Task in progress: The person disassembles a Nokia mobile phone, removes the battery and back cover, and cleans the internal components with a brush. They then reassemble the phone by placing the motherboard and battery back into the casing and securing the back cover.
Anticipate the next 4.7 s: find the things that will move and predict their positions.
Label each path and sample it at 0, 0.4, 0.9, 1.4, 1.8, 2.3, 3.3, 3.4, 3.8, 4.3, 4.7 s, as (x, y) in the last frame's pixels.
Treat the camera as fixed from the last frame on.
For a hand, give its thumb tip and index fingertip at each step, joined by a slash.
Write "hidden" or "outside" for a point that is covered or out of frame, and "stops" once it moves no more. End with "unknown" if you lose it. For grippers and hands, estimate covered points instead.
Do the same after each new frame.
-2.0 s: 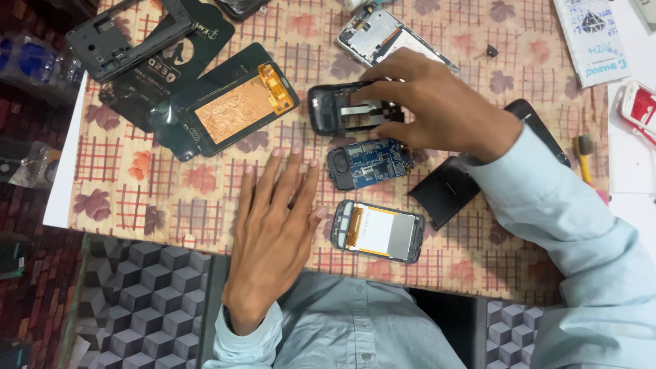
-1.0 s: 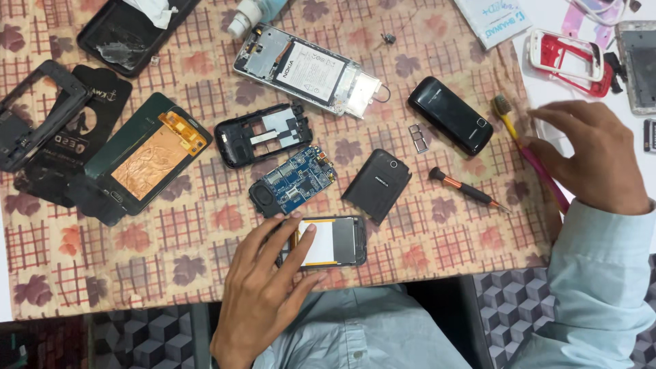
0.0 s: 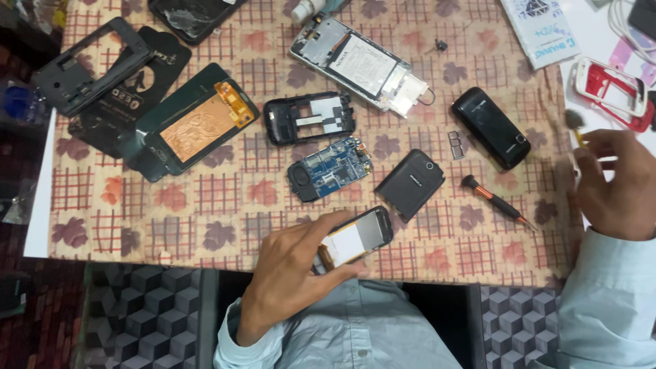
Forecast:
phone front housing with white display backing: (350, 241) (348, 250) (362, 251) (388, 258) (409, 269) (352, 244) (366, 256) (366, 259) (356, 258) (358, 264) (365, 254)
black phone back cover: (410, 186) (410, 186) (413, 184) (413, 154) (427, 165) (424, 173) stops
yellow and pink toothbrush: (588, 158) (534, 184) (471, 190) (478, 168) (472, 147) (498, 134) (417, 229) (428, 227) (408, 229) (439, 239) (441, 224)
left hand: (367, 269)/(350, 213) (349, 264)/(350, 221) (359, 270)/(361, 228) (355, 279)/(377, 250) (371, 279)/(392, 267) (341, 256)/(333, 230) (322, 218)/(391, 197) (327, 215)/(394, 204) (312, 219)/(378, 206) (320, 223)/(398, 221) (331, 208)/(400, 208)
right hand: (584, 156)/(593, 152) (521, 192)/(523, 182) (445, 211)/(414, 165) (457, 172)/(443, 146) (462, 152)/(441, 136) (462, 134)/(467, 116) (450, 244)/(431, 228) (454, 234)/(439, 228) (430, 250)/(419, 230) (477, 253)/(449, 233) (466, 235)/(458, 232)

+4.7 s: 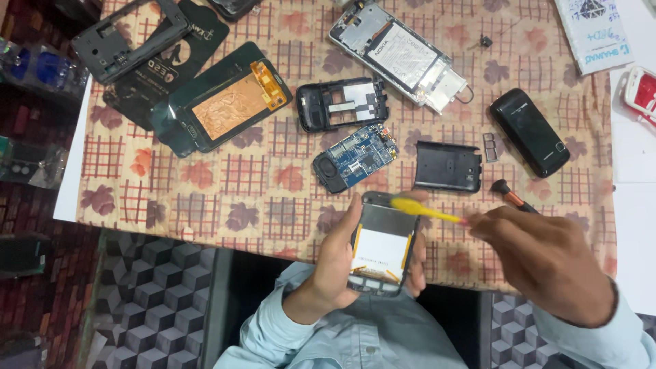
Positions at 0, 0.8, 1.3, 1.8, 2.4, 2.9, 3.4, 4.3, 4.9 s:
phone front housing with white display backing: (382, 244) (372, 222) (367, 221) (369, 219) (373, 220) (356, 212) (355, 215) (359, 222) (365, 227)
yellow and pink toothbrush: (463, 221) (421, 267) (419, 266) (432, 263) (410, 264) (418, 262) (418, 264) (400, 216) (409, 227)
left hand: (352, 194)/(423, 200) (333, 183)/(391, 167) (331, 180)/(391, 166) (332, 176)/(389, 160) (337, 177)/(395, 165) (319, 173)/(374, 156) (315, 176)/(370, 159) (357, 201)/(368, 161) (362, 207)/(374, 165)
right hand: (488, 235)/(480, 230) (449, 277)/(429, 262) (455, 274)/(428, 258) (463, 271)/(436, 255) (438, 272)/(419, 259) (445, 266)/(425, 258) (450, 271)/(424, 259) (414, 236)/(409, 223) (425, 251)/(421, 232)

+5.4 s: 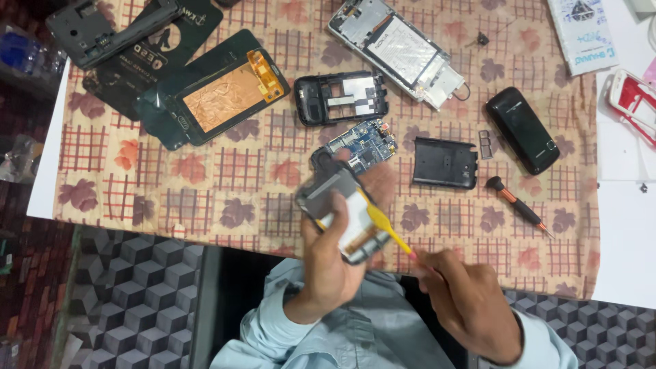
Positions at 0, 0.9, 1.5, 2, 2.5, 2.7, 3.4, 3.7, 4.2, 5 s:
phone front housing with white display backing: (343, 213) (353, 226) (357, 238) (400, 293) (426, 313) (418, 264) (417, 223) (407, 217) (404, 213) (404, 213)
yellow and pink toothbrush: (413, 255) (381, 258) (484, 270) (491, 284) (513, 327) (496, 247) (474, 198) (456, 195) (460, 182) (389, 172)
left hand: (338, 195)/(344, 159) (302, 208)/(349, 173) (343, 230)/(366, 187) (387, 300)/(414, 261) (383, 318)/(396, 304) (396, 272)/(387, 248) (364, 256)/(355, 233) (337, 253)/(326, 231) (291, 235)/(277, 208) (289, 222)/(275, 203)
right hand: (430, 274)/(422, 259) (396, 279)/(389, 258) (428, 284)/(449, 245) (450, 291)/(446, 276) (461, 304)/(464, 297) (462, 259)/(459, 247) (450, 213)/(454, 196) (438, 209)/(442, 190) (436, 181)/(442, 172) (369, 182)/(390, 164)

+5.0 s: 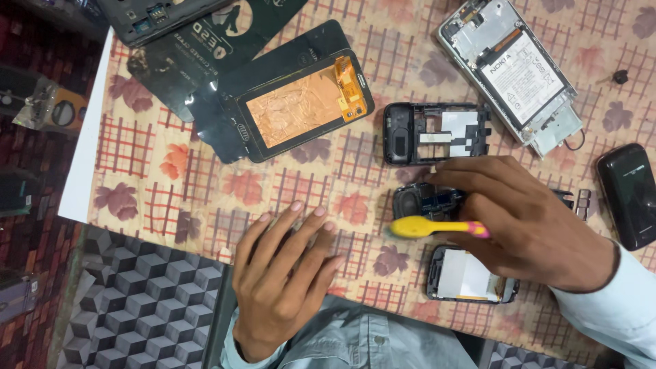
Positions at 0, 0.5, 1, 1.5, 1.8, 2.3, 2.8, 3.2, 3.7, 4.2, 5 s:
black phone middle frame with cutouts: (436, 133) (436, 133) (436, 133) (436, 133) (436, 133) (431, 130) (427, 107) (535, 51) outside (434, 79) (424, 138)
blue phone motherboard: (437, 202) (547, 191) (552, 199) (547, 202) (565, 206) (558, 214) (573, 218) (599, 208) (608, 211) outside outside
yellow and pink toothbrush: (475, 229) outside (650, 139) (654, 144) outside outside outside outside outside outside outside
left hand: (340, 256)/(328, 231) (370, 264)/(351, 220) (426, 292)/(421, 222) (403, 260)/(408, 196) (389, 250)/(387, 188) (334, 182)/(395, 134) (382, 138)/(390, 135) (422, 103)/(432, 92) (404, 75)/(412, 66) (397, 150)/(398, 142) (357, 213)/(408, 176)
right hand: (443, 229)/(481, 222) (558, 217)/(618, 190) (581, 210)/(627, 202) (575, 217)/(622, 200) (582, 215)/(632, 208) (578, 221)/(627, 209) (592, 235)/(630, 209) (626, 229)/outside (640, 233)/outside outside outside

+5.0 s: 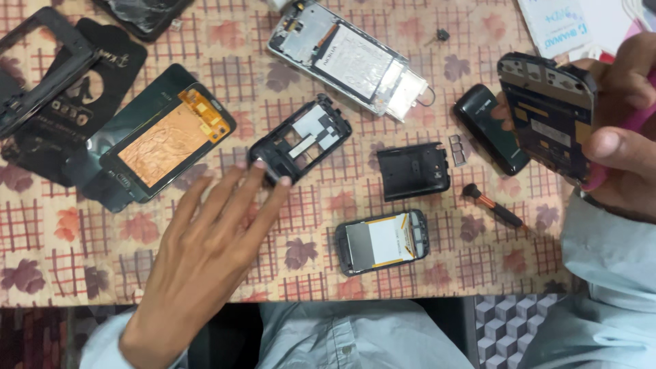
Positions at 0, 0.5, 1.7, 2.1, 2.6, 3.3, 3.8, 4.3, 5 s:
blue phone motherboard: (548, 117) (550, 155) (486, 180) (489, 153) (444, 200) (373, 273) (355, 281) (346, 255) (343, 251)
yellow and pink toothbrush: (638, 121) (623, 162) (581, 134) hidden hidden (409, 288) (393, 311) (437, 248) (436, 234)
left hand: (249, 226)/(277, 179) (259, 249)/(243, 184) (242, 273)/(230, 208) (91, 310)/(126, 193) outside/(47, 234) outside/(328, 254) (350, 315)/(344, 253) (337, 289)/(326, 239) (336, 283)/(318, 227)
right hand: (560, 138)/(608, 95) (564, 172)/(566, 137) (507, 197)/(543, 171) (475, 177)/(481, 141) (456, 182)/(459, 146) (379, 317)/(393, 282) (365, 309)/(395, 292) (431, 274)/(438, 240) (459, 244)/(430, 218)

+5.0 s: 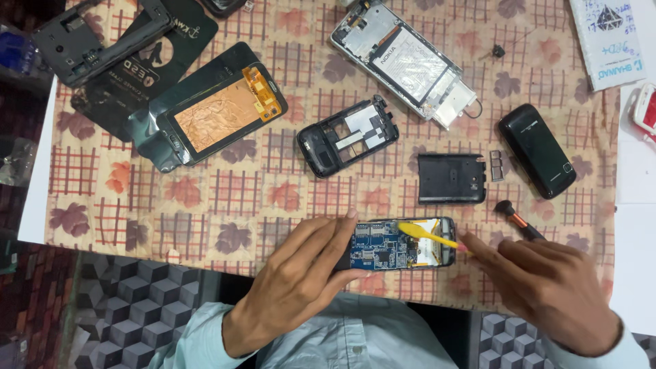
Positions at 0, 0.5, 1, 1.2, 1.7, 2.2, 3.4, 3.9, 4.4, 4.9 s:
blue phone motherboard: (369, 246) (371, 243) (364, 257) (360, 251) (366, 239) (364, 239) (249, 253) (251, 265) (249, 252) (259, 247)
black phone back cover: (452, 178) (465, 168) (472, 160) stops
yellow and pink toothbrush: (460, 247) (488, 230) (438, 273) (399, 273) (409, 262) (401, 265) (406, 319) (348, 314) (394, 310) (425, 357)
left hand: (357, 276)/(348, 218) (357, 272)/(345, 218) (359, 274)/(347, 242) (365, 275)/(353, 240) (333, 215)/(384, 199) (333, 223)/(374, 203) (258, 229)/(274, 245) (304, 253)/(286, 259) (271, 243)/(279, 251) (272, 228)/(285, 247)
right hand: (482, 260)/(456, 230) (496, 255)/(491, 221) (439, 278)/(438, 249) (412, 291)/(404, 263) (427, 277)/(405, 254) (426, 279)/(402, 258) (402, 320)/(405, 309) (369, 324)/(346, 304) (393, 319)/(401, 292) (366, 317)/(356, 307)

